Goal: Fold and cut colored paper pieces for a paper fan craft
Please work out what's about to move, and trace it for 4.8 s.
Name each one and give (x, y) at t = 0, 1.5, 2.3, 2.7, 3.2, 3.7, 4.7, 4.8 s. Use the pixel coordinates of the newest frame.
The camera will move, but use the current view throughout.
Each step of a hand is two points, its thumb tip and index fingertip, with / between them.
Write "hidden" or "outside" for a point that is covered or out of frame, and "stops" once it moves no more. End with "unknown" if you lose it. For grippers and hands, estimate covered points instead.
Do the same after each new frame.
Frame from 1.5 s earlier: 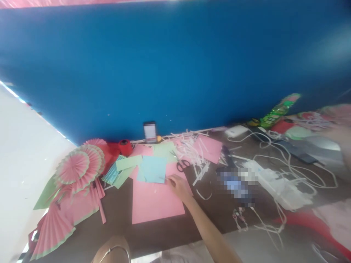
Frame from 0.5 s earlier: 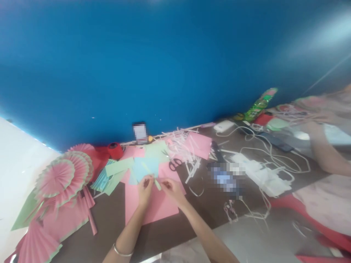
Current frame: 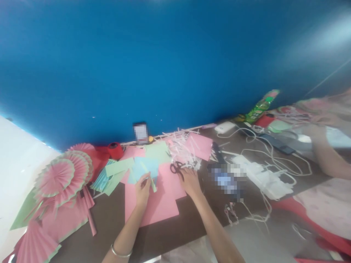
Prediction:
narrow green paper strip: (153, 184) (154, 176) (146, 183) stops
thin white tape roll: hidden (174, 137) (152, 167) (145, 172) (189, 155) (193, 161) (139, 190) (139, 188)
small pink paper sheet: (200, 145) (200, 145) (200, 145) (200, 145) (200, 145) (200, 145) (206, 143) (206, 141)
left hand: (152, 178)/(151, 174) (155, 180)/(156, 175) (143, 174)/(146, 168) (137, 174)/(141, 176) (118, 182)/(122, 177) (141, 182)/(136, 170) (135, 189)/(136, 187) (135, 187)/(137, 186)
right hand: (180, 173)/(177, 170) (175, 141)/(174, 140) (159, 160)/(159, 163) (155, 168)/(154, 165) (199, 158)/(201, 154) (200, 167)/(202, 162) (214, 149)/(209, 144) (216, 147)/(211, 141)

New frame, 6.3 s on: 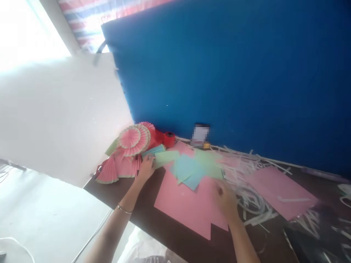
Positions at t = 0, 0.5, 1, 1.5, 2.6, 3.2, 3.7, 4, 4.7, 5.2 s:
thin white tape roll: hidden hidden hidden (156, 144) (184, 171) (186, 176) (182, 175) (188, 180) (186, 184) (191, 186)
left hand: (153, 162)/(155, 158) (154, 160)/(156, 157) (153, 150)/(155, 151) (152, 144)/(152, 145) (177, 167)/(180, 163) (175, 173)/(186, 172) (178, 173)/(181, 172) (183, 180)/(187, 180) (181, 182)/(185, 183) (184, 183)/(188, 187)
right hand: (215, 185)/(211, 181) (219, 190)/(214, 185) (220, 191)/(216, 186) (217, 191)/(213, 187) (194, 174)/(192, 168) (192, 172)/(191, 178) (192, 180)/(190, 178) (195, 178)/(193, 176) (196, 179)/(194, 178) (203, 178)/(207, 170)

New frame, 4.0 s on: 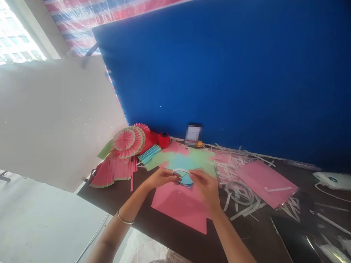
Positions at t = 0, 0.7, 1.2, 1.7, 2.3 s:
thin white tape roll: (183, 178) (181, 181) (186, 183) (195, 186) (205, 182)
left hand: (178, 177)/(182, 178) (177, 180)/(180, 181) (179, 181)/(183, 185) (183, 183)/(183, 179) (176, 173)/(175, 171)
right hand: (190, 175)/(188, 173) (190, 176)/(188, 174) (197, 174)/(200, 167) (204, 180)/(204, 181) (211, 178)/(210, 179)

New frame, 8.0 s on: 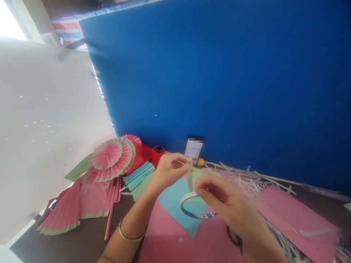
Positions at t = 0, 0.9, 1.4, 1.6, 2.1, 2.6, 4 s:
narrow green paper strip: (190, 178) (192, 191) (197, 186) (199, 186) (191, 173) (192, 172) (187, 163)
thin white tape roll: (198, 205) (196, 187) (198, 186) (198, 186) (199, 202) (220, 212) (191, 181)
left hand: (191, 165)/(191, 166) (197, 165)/(198, 164) (197, 166)/(196, 163) (196, 166)/(195, 166) (188, 160)/(192, 158) (190, 165)/(186, 165) (187, 165)/(192, 167)
right hand: (197, 184)/(197, 192) (197, 167)/(197, 163) (199, 165)/(202, 163) (199, 164)/(204, 161) (191, 181)/(195, 182) (201, 187)/(203, 193) (189, 164)/(191, 167)

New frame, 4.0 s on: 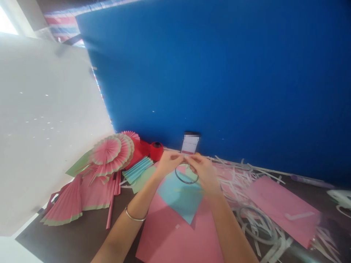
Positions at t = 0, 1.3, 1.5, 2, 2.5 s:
left hand: (184, 158)/(188, 159) (180, 155)/(184, 158) (179, 153)/(183, 155) (176, 147)/(177, 149) (176, 146)/(176, 149)
right hand: (185, 156)/(187, 160) (183, 156)/(184, 157) (183, 156)/(184, 158) (186, 161)/(181, 158) (187, 161)/(180, 157)

